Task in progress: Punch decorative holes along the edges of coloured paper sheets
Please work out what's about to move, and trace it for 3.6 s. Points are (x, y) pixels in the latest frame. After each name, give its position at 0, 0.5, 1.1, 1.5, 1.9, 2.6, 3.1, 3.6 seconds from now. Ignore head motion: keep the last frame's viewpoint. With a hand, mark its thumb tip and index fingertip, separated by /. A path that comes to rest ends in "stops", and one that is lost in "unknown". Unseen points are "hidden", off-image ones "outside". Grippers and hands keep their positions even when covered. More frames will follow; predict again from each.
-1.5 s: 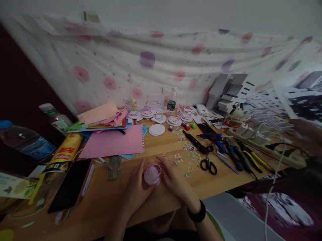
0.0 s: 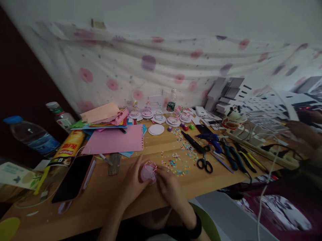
left hand: (149, 177)/(143, 154) (150, 175)/(143, 154) (150, 180)/(143, 156) (147, 178)/(141, 157) (147, 175)/(138, 156) (147, 179)/(137, 158) (129, 182)/(120, 162) (137, 170)/(144, 164)
right hand: (159, 175)/(149, 169) (158, 178)/(149, 171) (160, 178)/(152, 167) (158, 181)/(153, 168) (155, 181)/(153, 168) (156, 180)/(151, 169) (166, 178)/(163, 167) (157, 183)/(155, 175)

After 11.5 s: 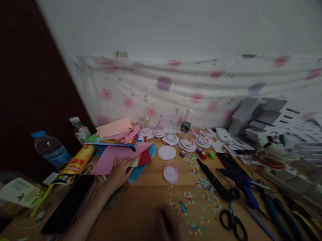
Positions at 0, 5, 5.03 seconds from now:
pink paper sheet with punched edge: (118, 156) (104, 167) (104, 167)
left hand: (131, 165)/(136, 159) (143, 161)/(143, 151) (143, 160)/(143, 149)
right hand: (156, 204)/(153, 208) (219, 155)/(204, 148) (216, 156)/(202, 150)

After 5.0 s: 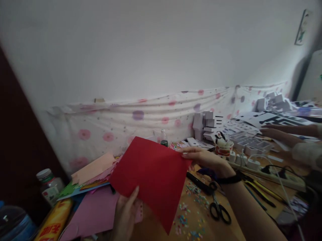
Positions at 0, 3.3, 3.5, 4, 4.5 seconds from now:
large red paper sheet: (151, 177) hidden hidden hidden (188, 218)
pink paper sheet with punched edge: (97, 212) (115, 192) (114, 192) (112, 192) (111, 195)
left hand: (136, 186)/(133, 177) (117, 190)/(112, 190) (118, 189)/(112, 189) (132, 196)/(122, 189) (125, 209)/(142, 205)

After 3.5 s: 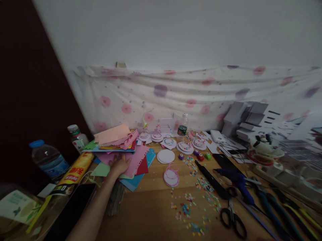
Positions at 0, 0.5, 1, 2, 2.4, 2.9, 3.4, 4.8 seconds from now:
large red paper sheet: hidden hidden (195, 217) outside (161, 232) (159, 233) outside outside
left hand: (129, 158)/(124, 156) (140, 169)/(133, 159) (131, 181)/(148, 181) outside/(159, 204) (111, 203)/(112, 188) unknown

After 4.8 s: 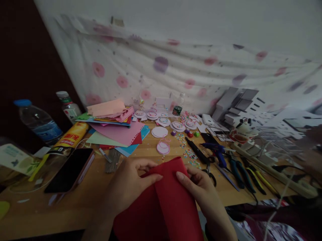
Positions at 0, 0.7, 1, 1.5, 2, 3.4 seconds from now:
large red paper sheet: (160, 204) (165, 185) (166, 185) (164, 186) (161, 200) (152, 174)
left hand: (163, 175)/(162, 170) (167, 166)/(168, 154) (166, 164)/(167, 150) (163, 163)/(164, 149) (177, 155)/(173, 166) (144, 149)/(138, 152)
right hand: (176, 174)/(172, 177) (179, 165)/(177, 168) (179, 165)/(176, 167) (186, 158)/(185, 168) (173, 163)/(168, 170) (190, 163)/(182, 164)

